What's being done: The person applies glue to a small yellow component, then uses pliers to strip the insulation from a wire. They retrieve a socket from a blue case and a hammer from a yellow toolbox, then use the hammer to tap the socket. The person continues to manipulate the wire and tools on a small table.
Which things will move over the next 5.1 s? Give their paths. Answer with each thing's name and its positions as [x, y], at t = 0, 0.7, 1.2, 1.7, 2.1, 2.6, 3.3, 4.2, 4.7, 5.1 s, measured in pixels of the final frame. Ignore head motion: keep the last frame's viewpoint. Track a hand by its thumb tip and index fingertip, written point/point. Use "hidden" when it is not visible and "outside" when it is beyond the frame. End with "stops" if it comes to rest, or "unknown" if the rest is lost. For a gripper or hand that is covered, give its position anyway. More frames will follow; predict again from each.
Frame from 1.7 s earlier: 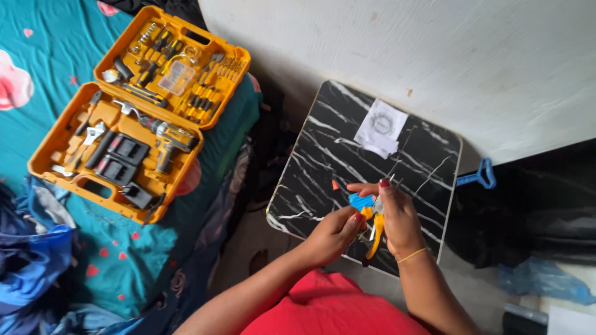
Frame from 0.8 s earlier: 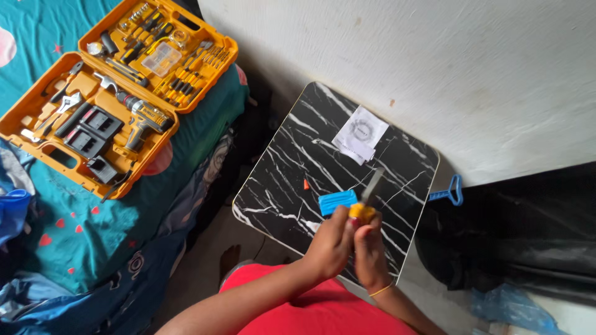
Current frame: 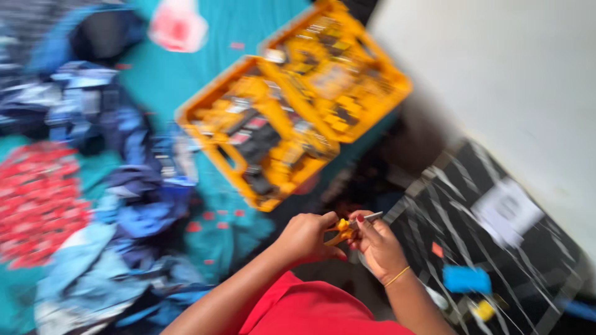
yellow-handled needle-nose pliers: [346, 226] [220, 128] [211, 110] [206, 107] [206, 107] [205, 108] [209, 100] [209, 100] hidden hidden
left hand: [343, 257]/[332, 226] [196, 133]/[182, 113] [195, 115]/[180, 100] [191, 116]/[178, 104] [193, 117]/[184, 108] [190, 115]/[179, 107] [179, 119]/[162, 106] [289, 190]/[294, 195] [423, 274]/[424, 280] [452, 295]/[447, 297]
right hand: [365, 219]/[354, 217] [239, 117]/[239, 119] [222, 92]/[227, 90] [211, 89]/[214, 81] [201, 99]/[204, 90] [200, 104]/[204, 89] [209, 111]/[209, 92] [353, 240]/[346, 234] [444, 334]/[436, 326] [480, 306]/[479, 310]

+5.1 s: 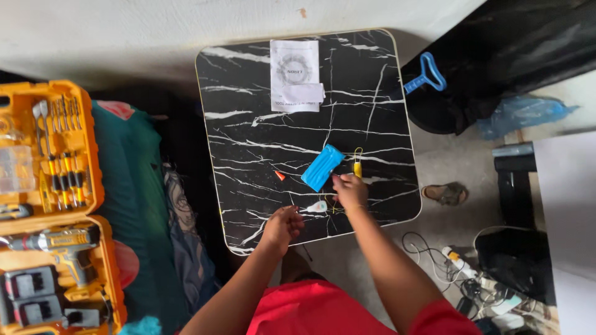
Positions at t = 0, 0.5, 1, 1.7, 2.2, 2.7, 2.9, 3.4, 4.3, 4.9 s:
blue hex key pouch: [322, 167] [328, 169] [329, 172] [351, 202] [321, 217] [315, 228] [311, 227] [310, 232] [301, 219] [296, 244]
left hand: [295, 207]/[297, 208] [294, 197]/[297, 199] [315, 189]/[317, 190] [333, 184]/[347, 181] [325, 210]/[316, 188] [321, 228]/[313, 193] [318, 226]/[311, 193] [316, 229]/[310, 193] [289, 235]/[293, 201] [292, 247]/[298, 217]
right hand: [335, 177]/[340, 178] [327, 173]/[332, 175] [335, 180]/[334, 178] [367, 204]/[345, 202] [343, 213]/[337, 197] [336, 181]/[337, 180] [322, 211]/[321, 183] [334, 223]/[324, 203] [338, 217]/[343, 210] [320, 234]/[302, 220]

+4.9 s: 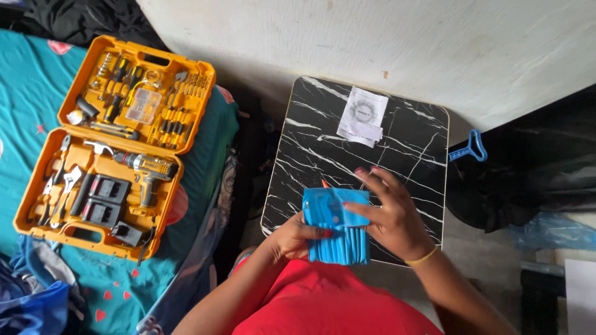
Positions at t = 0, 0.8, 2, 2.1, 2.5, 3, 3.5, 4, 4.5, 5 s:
blue hex key pouch: [336, 226] [333, 213] [313, 195] [315, 195] [311, 187] stops
orange glue cap: [325, 184] [325, 184] [325, 184] [325, 184] [325, 184] [345, 150] [337, 157] [344, 156] [351, 175] [360, 199]
small white glue bottle: [355, 216] [355, 216] [355, 216] [355, 216] hidden hidden hidden hidden [362, 200] [351, 195]
left hand: [330, 234]/[339, 213] [326, 233]/[335, 212] [307, 232]/[309, 208] [307, 236]/[309, 208] [319, 233]/[313, 203] [316, 233]/[317, 208] [324, 224]/[320, 203] [322, 220]/[319, 204] [341, 235]/[341, 234] [342, 199]/[347, 199]
right hand: [358, 221]/[349, 202] [359, 175]/[351, 177] [327, 194]/[332, 186] [328, 191]/[329, 182] [327, 179]/[322, 170] [347, 159]/[353, 154] [354, 174]/[358, 175] [343, 152]/[346, 152] [370, 205]/[362, 199] [352, 196]/[352, 192]

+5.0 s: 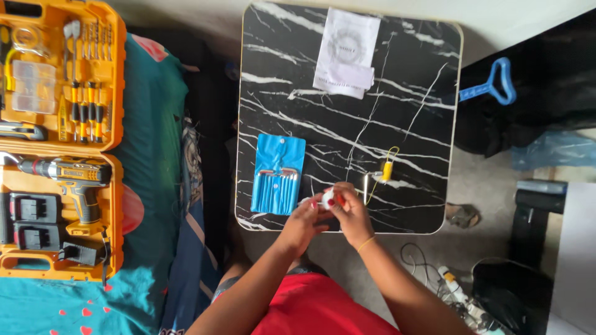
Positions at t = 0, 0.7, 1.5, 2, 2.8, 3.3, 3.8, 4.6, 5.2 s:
orange glue cap: [340, 198] [350, 189] [364, 177] [344, 193] [333, 181] [329, 192] [356, 169] [386, 142] [386, 142]
small white glue bottle: [328, 199] [327, 200] [331, 202] [328, 200] [321, 185] [316, 190] [364, 151] [378, 129] [378, 129]
silver L-shaped hex key: [366, 187] [366, 187] [366, 187] [366, 187] [366, 187] [366, 187] [366, 187] [366, 187] [341, 177]
left hand: [317, 204]/[324, 199] [317, 192]/[320, 195] [320, 192]/[323, 196] [319, 190]/[322, 194] [317, 180]/[315, 179] [314, 181]/[311, 181] [317, 197]/[307, 180] [272, 217]/[273, 214] [286, 214]/[285, 207]
right hand: [330, 201]/[330, 194] [365, 187]/[363, 171] [368, 184]/[364, 168] [345, 195]/[347, 185] [334, 179]/[340, 192] [326, 198]/[334, 196] [369, 156]/[374, 165] [367, 159]/[374, 157] [354, 169]/[356, 165]

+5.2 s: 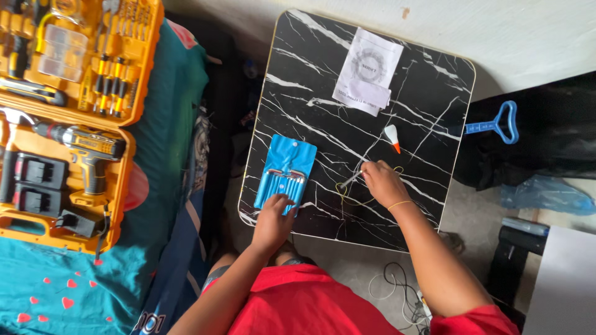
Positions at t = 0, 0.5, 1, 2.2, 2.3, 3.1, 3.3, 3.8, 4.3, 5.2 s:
silver L-shaped hex key: [350, 180] [333, 202] hidden [308, 218] [288, 217] [31, 256] outside outside outside outside
yellow-handled combination pliers: hidden hidden hidden hidden hidden [31, 139] [31, 139] [31, 139] [12, 141] [29, 137]
left hand: [293, 210]/[292, 204] [325, 203]/[328, 209] [317, 241]/[325, 261] [288, 216]/[294, 237] [264, 215]/[276, 237] outside/[23, 271] outside outside outside outside
right hand: [364, 173]/[366, 170] [326, 212]/[326, 193] [312, 274]/[324, 267] [380, 209]/[341, 221] [340, 209]/[310, 222] [75, 210]/[81, 213] [42, 202]/[48, 204] outside/[8, 185] outside outside/[6, 174]

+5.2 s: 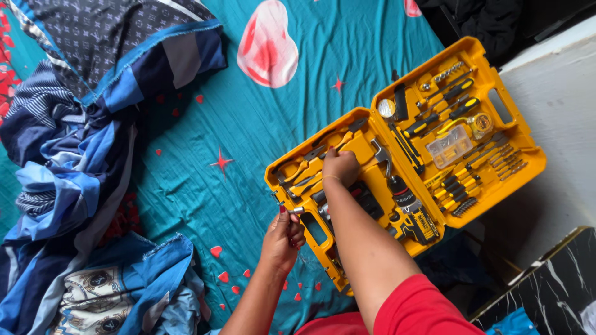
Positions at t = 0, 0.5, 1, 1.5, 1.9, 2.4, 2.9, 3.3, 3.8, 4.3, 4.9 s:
silver L-shaped hex key: [293, 211] [296, 208] [288, 213] [296, 206] [290, 210] [287, 205] [290, 209] [296, 200] [451, 257] outside outside
yellow-handled combination pliers: [349, 133] [347, 136] [351, 134] [349, 136] [348, 138] [349, 136] [346, 134] [389, 148] [441, 279] outside outside
left hand: [281, 208]/[293, 221] [283, 208]/[296, 219] [275, 213]/[287, 224] [281, 203]/[294, 216] [275, 205]/[289, 218] [271, 206]/[284, 221] [274, 209]/[283, 229] [296, 208]/[299, 222] [478, 285]/[451, 280] outside outside
right hand: [331, 148]/[337, 157] [324, 149]/[334, 160] [328, 146]/[334, 159] [325, 143]/[333, 156] [329, 146]/[338, 156] [331, 149]/[347, 150] [335, 141]/[339, 141] [383, 167]/[386, 167] outside/[464, 321] outside outside

